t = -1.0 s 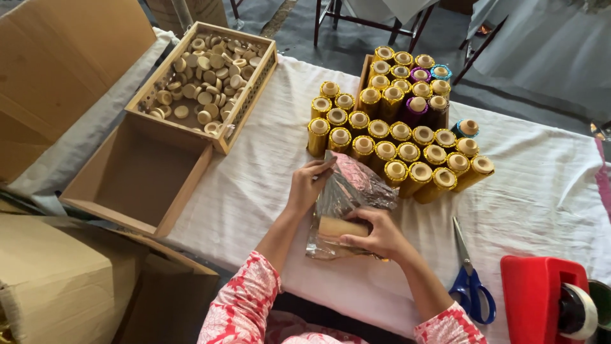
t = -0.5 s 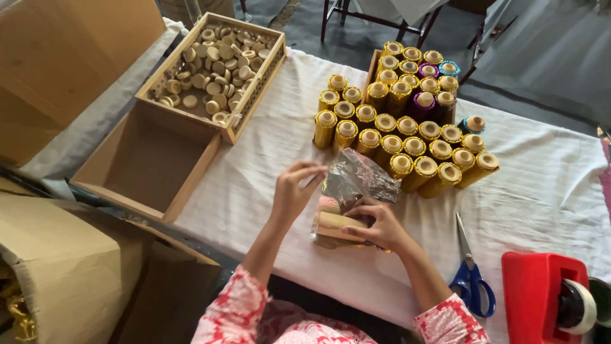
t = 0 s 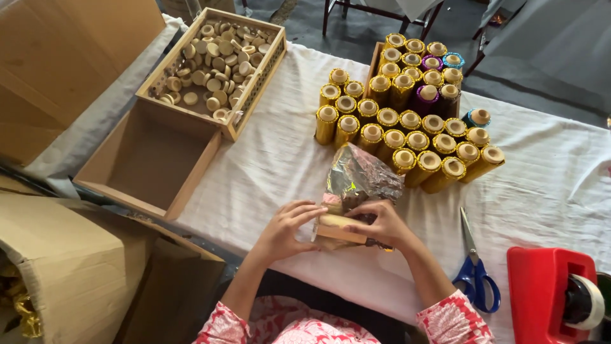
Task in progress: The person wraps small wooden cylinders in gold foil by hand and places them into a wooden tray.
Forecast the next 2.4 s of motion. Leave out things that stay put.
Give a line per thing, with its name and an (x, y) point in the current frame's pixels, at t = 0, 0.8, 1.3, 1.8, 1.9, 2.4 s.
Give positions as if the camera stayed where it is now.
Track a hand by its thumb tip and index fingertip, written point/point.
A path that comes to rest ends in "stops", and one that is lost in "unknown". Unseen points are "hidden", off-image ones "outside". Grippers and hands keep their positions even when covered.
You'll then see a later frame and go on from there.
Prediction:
left hand: (318, 253)/(326, 208) (324, 231)/(325, 205) stops

